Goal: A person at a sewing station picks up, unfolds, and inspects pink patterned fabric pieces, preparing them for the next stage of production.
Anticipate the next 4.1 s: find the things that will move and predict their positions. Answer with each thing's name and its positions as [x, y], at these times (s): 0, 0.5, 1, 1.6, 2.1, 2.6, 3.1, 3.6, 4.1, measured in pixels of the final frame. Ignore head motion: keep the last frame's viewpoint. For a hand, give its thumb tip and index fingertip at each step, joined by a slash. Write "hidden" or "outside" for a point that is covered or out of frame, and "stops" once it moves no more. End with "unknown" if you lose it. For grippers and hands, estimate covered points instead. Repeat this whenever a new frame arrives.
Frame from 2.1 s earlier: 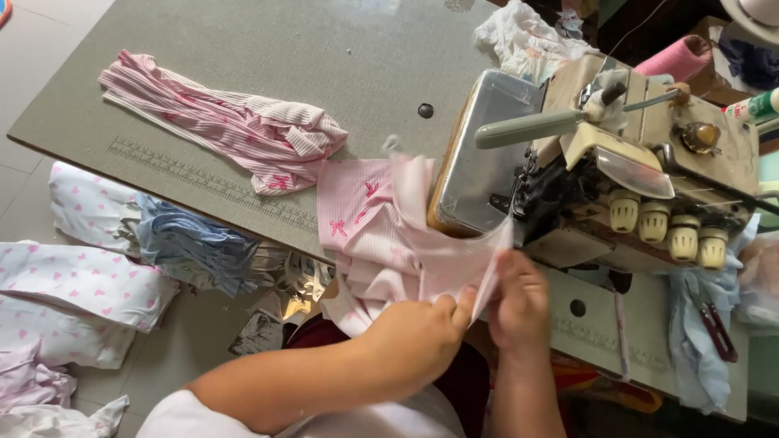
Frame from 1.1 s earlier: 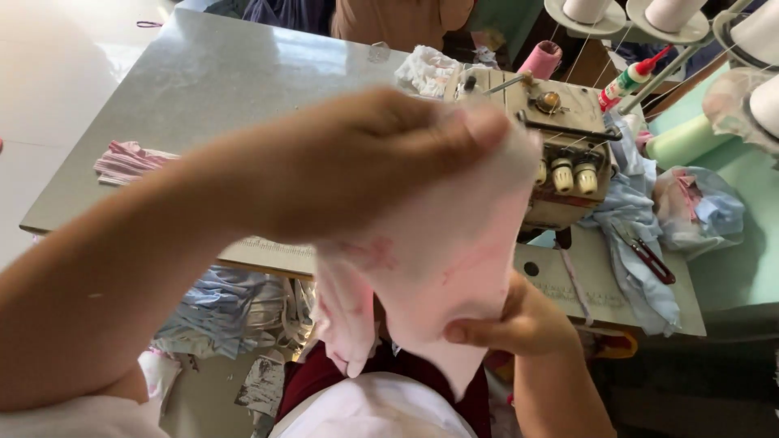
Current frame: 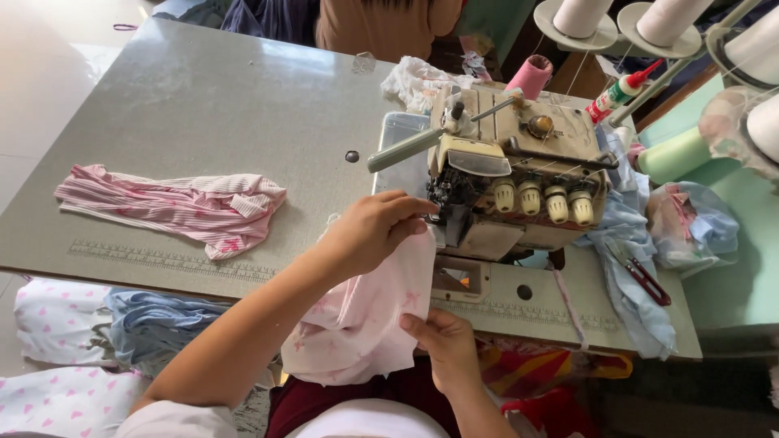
pink bow-patterned fabric piece: [371, 310] [390, 299] [390, 283] [396, 295] [402, 292] [378, 257] [387, 213] [366, 194] [384, 287]
left hand: [423, 221]/[435, 209] [422, 203]/[425, 200] [419, 171]/[410, 175] [397, 206]/[393, 204] [396, 244]/[397, 228] [376, 328]/[408, 319] [388, 249]/[401, 241] [361, 216]/[365, 189] [342, 273]/[345, 256]
right hand: [403, 321]/[404, 312] [426, 324]/[433, 323] [430, 287]/[435, 289] [428, 395]/[435, 379] [430, 385]/[441, 394] [426, 390]/[420, 389] [431, 286]/[426, 287] [434, 253]/[421, 270] [440, 299]/[447, 277]

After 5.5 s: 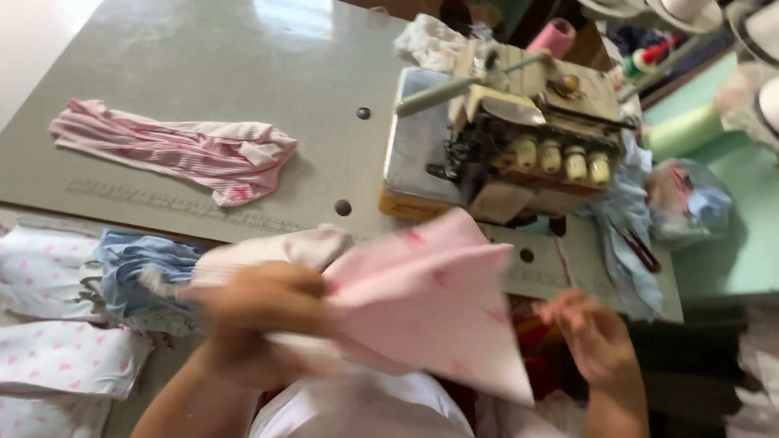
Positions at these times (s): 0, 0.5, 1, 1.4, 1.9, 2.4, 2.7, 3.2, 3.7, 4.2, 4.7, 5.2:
pink bow-patterned fabric piece: [408, 298] [393, 357] [425, 350] [386, 295] [388, 364] [374, 305] [368, 342] [316, 293] [201, 199] [334, 278] [401, 285] [409, 276]
left hand: [308, 377]/[333, 327] [162, 382]/[162, 364] [487, 313]/[478, 227] [390, 221]/[417, 192] unknown
right hand: [578, 323]/[570, 314] [545, 375]/[533, 369] [459, 299]/[485, 291] [468, 301]/[471, 304] [503, 246]/[485, 223] [429, 204]/[428, 194] [431, 265]/[416, 231] [313, 326]/[330, 301] [276, 295]/[292, 271] [394, 332]/[388, 324] [410, 365]/[398, 354] [420, 356]/[410, 344]

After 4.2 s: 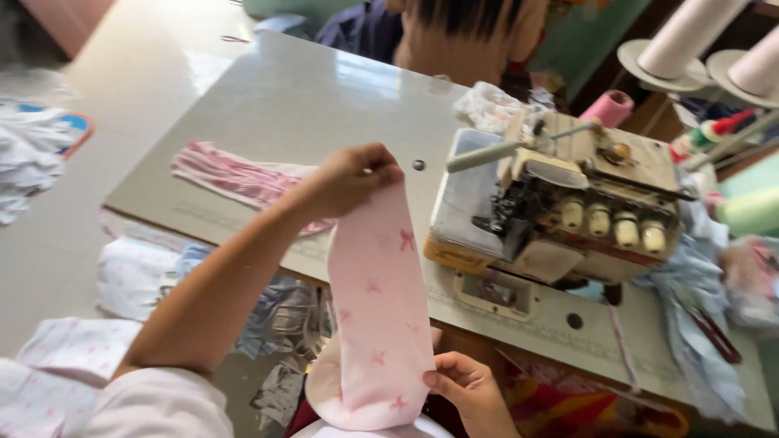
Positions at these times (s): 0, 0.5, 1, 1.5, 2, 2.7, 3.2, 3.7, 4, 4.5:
pink bow-patterned fabric piece: [377, 310] [440, 328] [448, 320] [443, 278] [443, 257] [434, 276] [434, 264] [438, 265] [446, 261] [448, 241]
left hand: [398, 170]/[394, 179] [489, 229]/[473, 226] [479, 219]/[479, 223] [478, 173]/[484, 156] [421, 208]/[406, 222] [366, 355]/[374, 332] [376, 361]/[374, 338] [391, 372]/[383, 360] [404, 360]/[395, 351] [432, 249]/[415, 206]
right hand: [428, 374]/[424, 367] [442, 414]/[430, 400] [452, 407]/[443, 392] [462, 354]/[460, 342] [440, 345]/[447, 334] [439, 370]/[439, 369] [443, 362]/[446, 366] [460, 375]/[462, 376] [468, 365]/[472, 363] [501, 269]/[505, 268]

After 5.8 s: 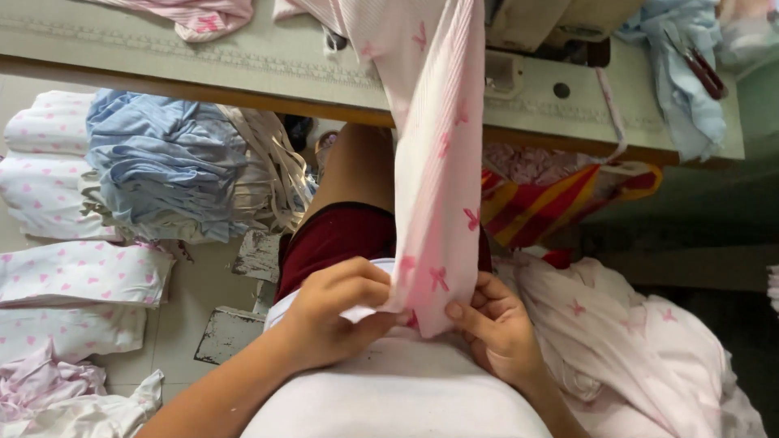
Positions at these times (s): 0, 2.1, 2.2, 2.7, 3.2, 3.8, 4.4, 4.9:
pink bow-patterned fabric piece: [438, 146] outside outside outside outside outside [467, 117] [580, 257]
pink bow-patterned fabric piece: [195, 15] [195, 15] [195, 15] [195, 15] [195, 15] [195, 15] [195, 15] [327, 60]
left hand: [402, 316]/[389, 304] outside outside outside outside [299, 6]/outside [342, 78]/[363, 69] outside
right hand: [453, 307]/[457, 282] [464, 171]/[449, 160] [455, 152]/[452, 122] [466, 18]/outside [459, 14]/[451, 17] [607, 24]/[578, 77] unknown

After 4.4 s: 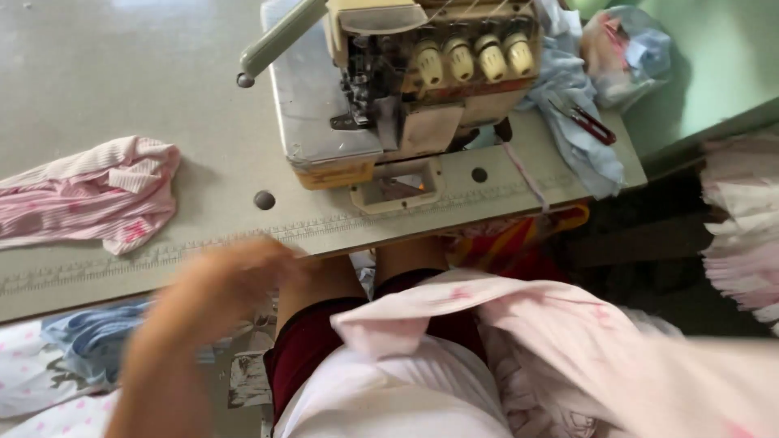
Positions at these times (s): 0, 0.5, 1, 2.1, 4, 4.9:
pink bow-patterned fabric piece: [473, 287] [636, 383] stops
pink bow-patterned fabric piece: [91, 195] [262, 241] [412, 322] [403, 247] [311, 344] [379, 324]
left hand: [287, 284]/[304, 273] [246, 219]/[266, 202] [288, 361]/[276, 356] [249, 246]/[265, 234] [46, 383]/[28, 350] [460, 313]/[465, 315]

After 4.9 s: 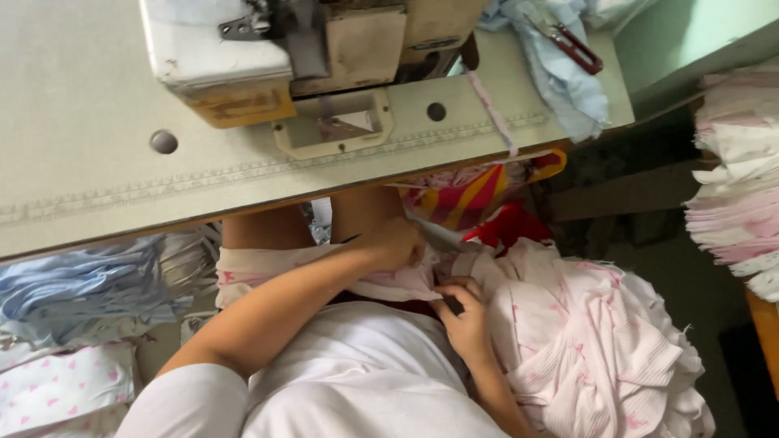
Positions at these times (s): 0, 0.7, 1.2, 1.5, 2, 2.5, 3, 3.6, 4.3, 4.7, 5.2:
pink bow-patterned fabric piece: [329, 270] [321, 262] [311, 258] [307, 261] [303, 257] [299, 227] hidden hidden hidden hidden hidden
left hand: [416, 256]/[421, 259] [434, 245]/[450, 214] [419, 244]/[429, 233] [419, 241]/[425, 240] [429, 253]/[431, 249] [289, 201]/[286, 194] unknown
right hand: [434, 297]/[437, 292] [442, 260]/[444, 250] [441, 253]/[448, 232] [435, 260]/[445, 240] [427, 254]/[448, 216] [389, 221]/[394, 192] unknown

